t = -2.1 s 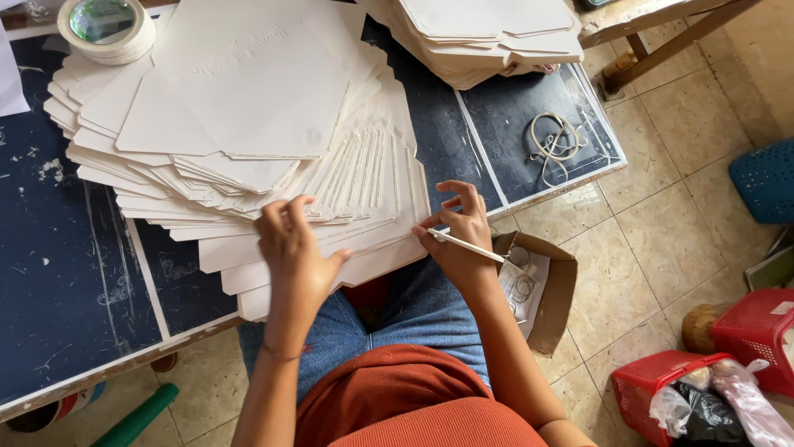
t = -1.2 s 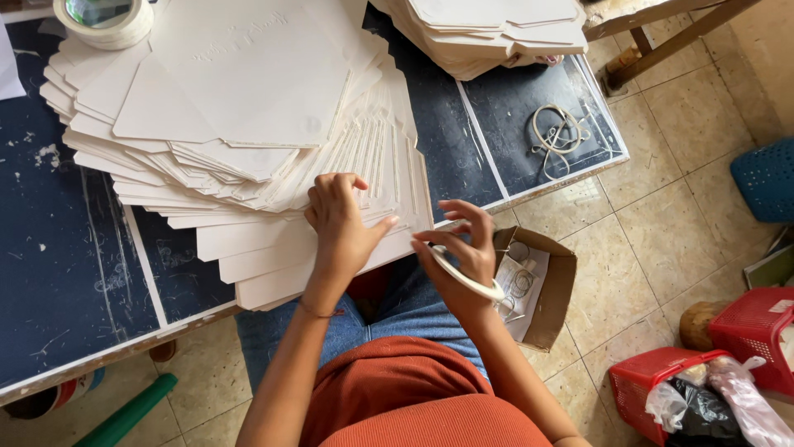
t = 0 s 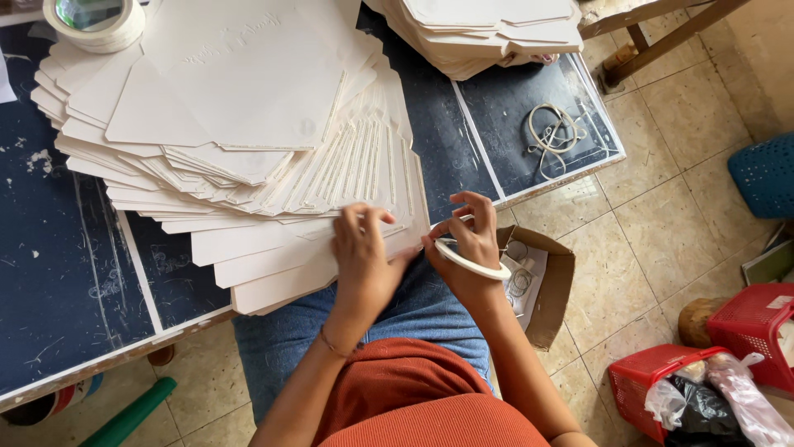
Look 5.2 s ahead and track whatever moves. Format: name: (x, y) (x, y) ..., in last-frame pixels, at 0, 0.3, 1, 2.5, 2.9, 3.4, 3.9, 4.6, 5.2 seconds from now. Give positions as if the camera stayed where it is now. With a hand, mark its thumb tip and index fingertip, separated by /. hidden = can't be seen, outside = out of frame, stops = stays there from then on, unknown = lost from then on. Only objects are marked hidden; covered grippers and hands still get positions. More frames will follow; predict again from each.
thin white tape roll: (471, 253) (477, 250) (456, 266) (481, 251) (455, 240) (458, 247) (421, 280) (480, 250) (479, 248)
left hand: (414, 257)/(387, 227) (323, 215)/(336, 232) (394, 230)/(372, 201) (368, 258)/(379, 228) (363, 251)/(347, 200) (397, 220)/(360, 174) (339, 260)/(308, 197) (350, 271)/(302, 208) (331, 211)/(336, 215)
right hand: (426, 234)/(438, 237) (425, 211)/(436, 216) (410, 241)/(413, 240) (430, 224)/(440, 226) (409, 215)/(416, 216) (415, 214)/(419, 217) (367, 268)/(371, 263) (429, 234)/(440, 234) (418, 212)/(435, 211)

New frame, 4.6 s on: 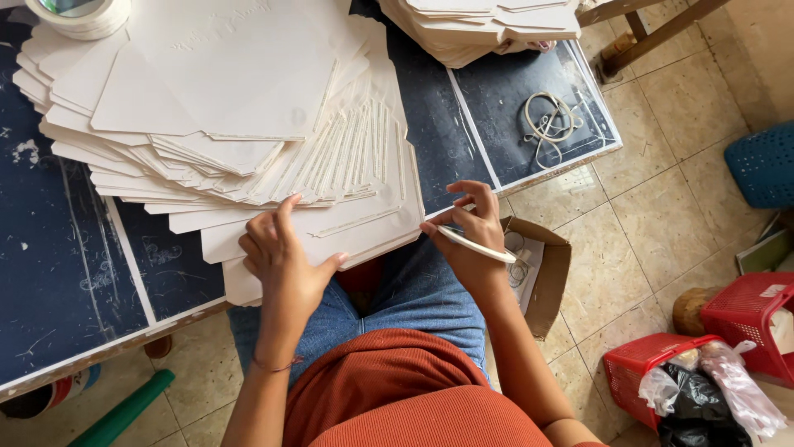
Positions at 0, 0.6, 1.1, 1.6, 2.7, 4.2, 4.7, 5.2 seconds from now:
thin white tape roll: (475, 241) (474, 238) (480, 232) (451, 233) (406, 280) (455, 240) (416, 273) (423, 270)
left hand: (345, 263)/(296, 199) (324, 202)/(330, 206) (326, 199)/(333, 199) (369, 215)/(345, 173) (340, 267)/(301, 217) (394, 222)/(354, 155) (334, 257)/(296, 188) (342, 269)/(294, 203)
right hand: (424, 225)/(436, 225) (413, 202)/(429, 201) (424, 199)/(431, 199) (401, 208)/(408, 208) (354, 256)/(360, 258) (409, 215)/(413, 216) (359, 262)/(362, 257) (371, 253)/(380, 250)

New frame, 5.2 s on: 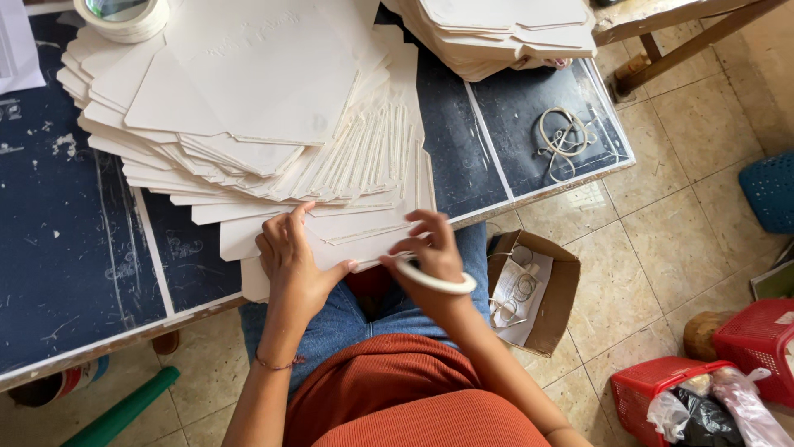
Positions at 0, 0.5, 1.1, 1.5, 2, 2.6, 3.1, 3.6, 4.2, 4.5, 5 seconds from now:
thin white tape roll: (435, 274) (481, 248) (462, 238) (465, 259) (416, 276) (481, 253) (483, 245) (465, 242) (443, 274) (412, 284) (482, 252)
left hand: (355, 270)/(313, 203) (426, 258)/(399, 204) (390, 227)/(380, 179) (404, 225)/(378, 174) (344, 264)/(316, 202) (373, 263)/(326, 203) (321, 197)/(335, 183) (396, 229)/(377, 168) (360, 243)/(336, 183) (352, 272)/(313, 208) (376, 262)/(327, 197)
right hand: (385, 255)/(394, 253) (435, 231)/(447, 232) (416, 215)/(423, 215) (421, 228)/(422, 231) (362, 264)/(366, 260) (435, 236)/(445, 237) (432, 206)/(442, 210) (418, 219)/(424, 218) (389, 255)/(393, 253) (359, 265)/(364, 264) (435, 232)/(446, 235)

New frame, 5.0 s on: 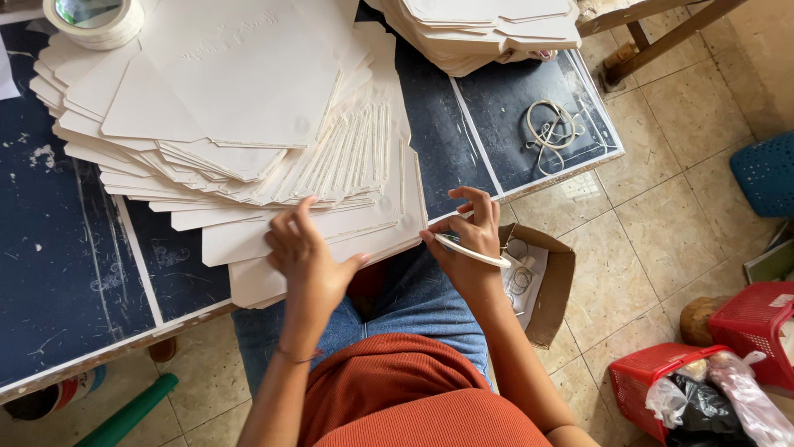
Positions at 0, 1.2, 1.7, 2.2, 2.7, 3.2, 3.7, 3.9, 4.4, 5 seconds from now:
thin white tape roll: (471, 248) (452, 258) (408, 275) (475, 254) (480, 248) (460, 239) (464, 272) (446, 269) (403, 280) (473, 248)
left hand: (365, 262)/(313, 199) (392, 230)/(354, 170) (334, 267)/(299, 207) (346, 268)/(305, 210) (351, 240)/(354, 216) (380, 227)/(367, 178) (395, 225)/(362, 177) (358, 224)/(341, 181) (339, 273)/(299, 218) (369, 262)/(329, 204)
right hand: (424, 230)/(435, 233) (408, 229)/(409, 232) (351, 267)/(355, 262) (427, 232)/(436, 231) (424, 214)/(439, 217) (411, 217)/(416, 216) (415, 243)/(421, 243) (392, 247)/(394, 241) (346, 267)/(353, 264) (423, 232)/(435, 233)

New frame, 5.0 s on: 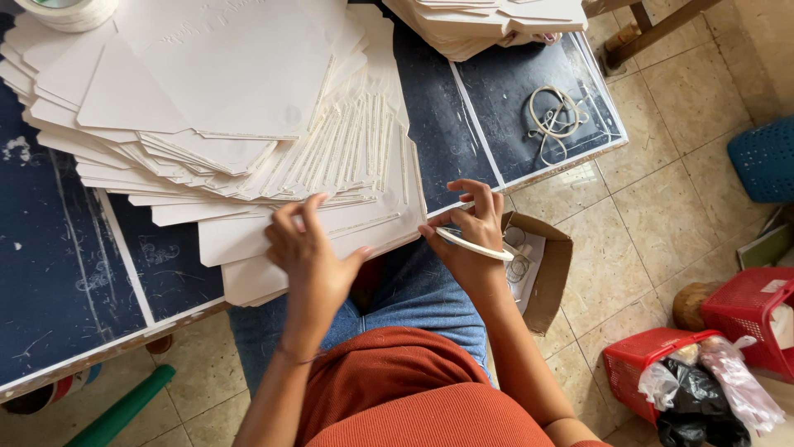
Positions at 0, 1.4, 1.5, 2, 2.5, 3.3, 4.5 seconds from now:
thin white tape roll: (474, 242) (452, 278) (437, 276) (401, 277) (472, 244) (459, 230) (460, 272)
left hand: (367, 257)/(324, 198) (383, 218)/(352, 168) (361, 218)/(336, 172) (335, 266)/(296, 210) (340, 267)/(303, 219) (358, 239)/(327, 155) (383, 219)/(348, 163)
right hand: (422, 226)/(435, 227) (404, 243)/(409, 243) (385, 248)/(388, 244) (345, 262)/(352, 260) (423, 228)/(434, 229) (407, 208)/(414, 207) (418, 234)/(420, 234)

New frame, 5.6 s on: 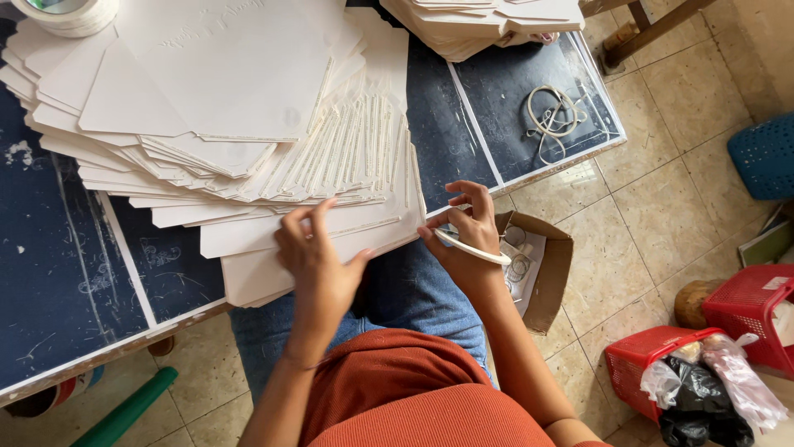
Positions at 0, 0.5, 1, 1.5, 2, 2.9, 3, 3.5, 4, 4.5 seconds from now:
thin white tape roll: (471, 245) (477, 236) (465, 236) (436, 274) (426, 271) (467, 236) (459, 233) (460, 246) (431, 270) (440, 267)
left hand: (369, 258)/(332, 200) (311, 193)/(331, 184) (393, 219)/(361, 161) (350, 233)/(314, 175) (342, 268)/(296, 208) (295, 190)/(302, 192) (345, 241)/(322, 174) (391, 219)/(355, 163) (343, 235)/(309, 175) (343, 270)/(296, 208)
right hand: (422, 227)/(434, 229) (419, 197)/(432, 199) (416, 214)/(421, 214) (377, 256)/(381, 249) (371, 247)/(376, 241) (413, 201)/(420, 199) (410, 206)/(415, 203) (411, 217)/(413, 216) (370, 257)/(377, 251) (382, 247)/(390, 245)

